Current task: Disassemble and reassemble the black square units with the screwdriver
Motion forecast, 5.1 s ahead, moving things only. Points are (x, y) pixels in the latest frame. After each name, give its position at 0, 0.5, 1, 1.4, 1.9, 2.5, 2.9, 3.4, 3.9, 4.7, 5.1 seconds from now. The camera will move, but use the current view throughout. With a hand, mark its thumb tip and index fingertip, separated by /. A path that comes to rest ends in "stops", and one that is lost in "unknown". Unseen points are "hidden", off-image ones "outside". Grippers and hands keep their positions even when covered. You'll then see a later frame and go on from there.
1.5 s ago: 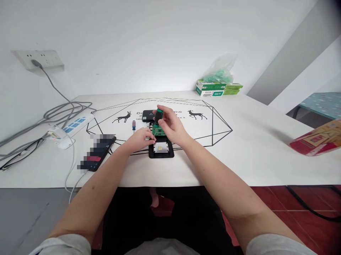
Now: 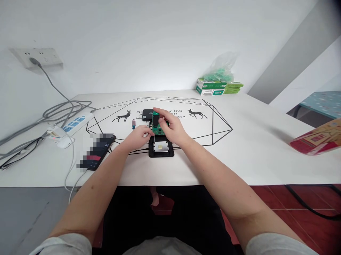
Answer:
left hand: (149, 135)/(154, 137) (139, 132)/(143, 127) (142, 133)/(147, 129) stops
right hand: (158, 119)/(150, 110) (157, 118)/(157, 113) (154, 120)/(156, 112) (160, 116)/(156, 111) (154, 119)/(162, 115) (157, 119)/(153, 112) (158, 117)/(159, 114) (156, 118)/(156, 114) (155, 119)/(153, 114) (157, 120)/(153, 115) (151, 122)/(153, 114)

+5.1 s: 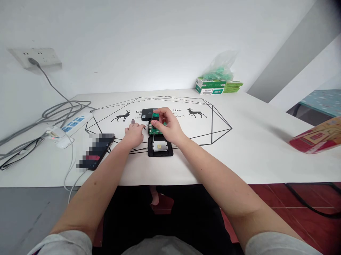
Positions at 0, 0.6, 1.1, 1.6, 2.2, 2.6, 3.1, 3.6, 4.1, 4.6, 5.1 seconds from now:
green and black screwdriver: (155, 123) (157, 117) (155, 119) (161, 114) (162, 114) (162, 114) (162, 114) (162, 113) (154, 125) (153, 127) (152, 129)
left hand: (140, 133)/(146, 127) (140, 133)/(143, 128) (141, 133)/(144, 128) (146, 128)/(148, 128) (146, 128)/(147, 129) (146, 127)/(148, 129) (147, 127)/(147, 130) (148, 129)/(149, 131) (156, 150)/(155, 150) (152, 151)/(154, 152) (151, 151)/(154, 150)
right hand: (150, 121)/(152, 113) (157, 115)/(159, 108) (156, 119)/(156, 113) (164, 110)/(167, 104) (164, 110)/(168, 104) (165, 109)/(169, 104) (165, 109)/(170, 104) (166, 107)/(168, 101) (157, 118)/(150, 109) (152, 125)/(147, 115) (152, 128)/(148, 119)

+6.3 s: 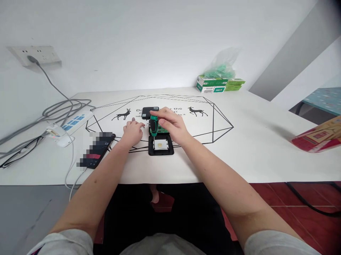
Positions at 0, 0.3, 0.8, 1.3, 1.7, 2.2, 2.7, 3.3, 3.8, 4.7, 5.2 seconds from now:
green and black screwdriver: (154, 127) (155, 129) (155, 128) (154, 127) (156, 128) (154, 128) (157, 128) (162, 117) (167, 113) (167, 118) (164, 122)
left hand: (139, 130)/(144, 126) (141, 130)/(144, 126) (141, 131)/(144, 128) (141, 130)/(144, 129) (141, 130)/(144, 127) (140, 130)/(145, 129) (143, 128)/(145, 130) (146, 125)/(148, 128) (154, 132)/(154, 135) (152, 131)/(155, 128) (150, 133)/(150, 127)
right hand: (158, 120)/(149, 115) (153, 122)/(156, 117) (155, 122)/(151, 117) (154, 121)/(150, 115) (153, 124)/(156, 117) (151, 124)/(150, 118) (146, 127)/(157, 118) (158, 112)/(167, 104) (165, 107)/(174, 100) (161, 116)/(162, 104) (161, 121)/(158, 110)

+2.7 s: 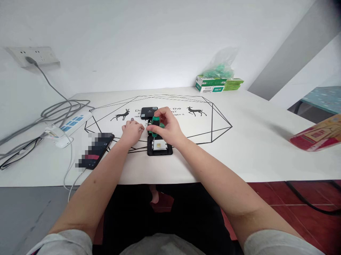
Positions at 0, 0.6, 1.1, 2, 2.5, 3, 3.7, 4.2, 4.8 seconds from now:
green and black screwdriver: (155, 128) (160, 117) (165, 113) (165, 119) (163, 122) (164, 122) (166, 123) (168, 123) (169, 122)
left hand: (142, 129)/(144, 130) (145, 125)/(147, 128) (153, 133)/(153, 135) (151, 131)/(154, 128) (149, 133)/(149, 127) stops
right hand: (145, 127)/(155, 118) (156, 113)/(165, 104) (163, 107)/(173, 100) (160, 116)/(160, 104) (160, 121)/(157, 110) (159, 121)/(160, 111) (160, 116)/(166, 115) (165, 115)/(163, 117) (163, 113)/(170, 115)

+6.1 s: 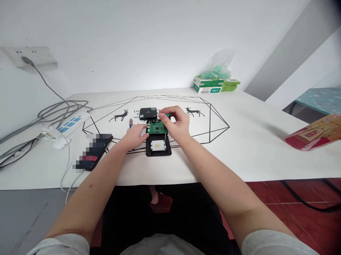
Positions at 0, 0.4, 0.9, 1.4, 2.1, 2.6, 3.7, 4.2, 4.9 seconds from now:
green and black screwdriver: (166, 123) (163, 124) (166, 123) (162, 124) (164, 123) (167, 123) hidden hidden (183, 120)
black square cover with metal plate and label: (158, 145) (158, 145) (158, 145) (158, 145) (158, 145) (159, 145) (149, 116) (162, 116) (160, 128)
black square case with green circuit board: (157, 127) (157, 127) (157, 127) (157, 127) (157, 127) (157, 127) (157, 127) (156, 128) (160, 135)
left hand: (147, 134)/(148, 127) (147, 134)/(148, 128) (147, 134)/(148, 128) (147, 134)/(148, 128) (151, 135)/(153, 131) (161, 151)/(161, 143) (152, 112)/(149, 113) (153, 135)/(152, 124) (153, 141)/(151, 131)
right hand: (159, 113)/(163, 115) (166, 113)/(160, 115) (156, 116)/(166, 116) (163, 114)/(160, 114) (162, 117)/(158, 119) (163, 118)/(164, 116) (160, 116)/(161, 110) (162, 129)/(160, 108) (163, 137)/(156, 121)

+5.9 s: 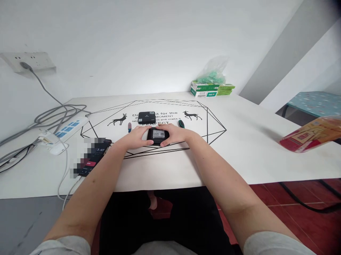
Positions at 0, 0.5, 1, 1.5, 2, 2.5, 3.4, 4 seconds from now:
green and black screwdriver: (181, 125) (181, 125) (181, 125) (181, 120) (181, 115) (165, 120) (168, 119) (169, 119)
left hand: (153, 142)/(151, 128) (152, 142)/(151, 128) (153, 143)/(152, 131) (143, 130)/(145, 127) (139, 130)/(140, 127) (143, 133)/(144, 128) (143, 131)/(146, 127) (145, 131)/(151, 130)
right hand: (160, 147)/(154, 128) (163, 146)/(160, 127) (163, 146)/(160, 128) (163, 130)/(165, 119) (182, 110)/(182, 108) (165, 119)/(168, 118) (172, 115)/(173, 116) (172, 116)/(173, 116)

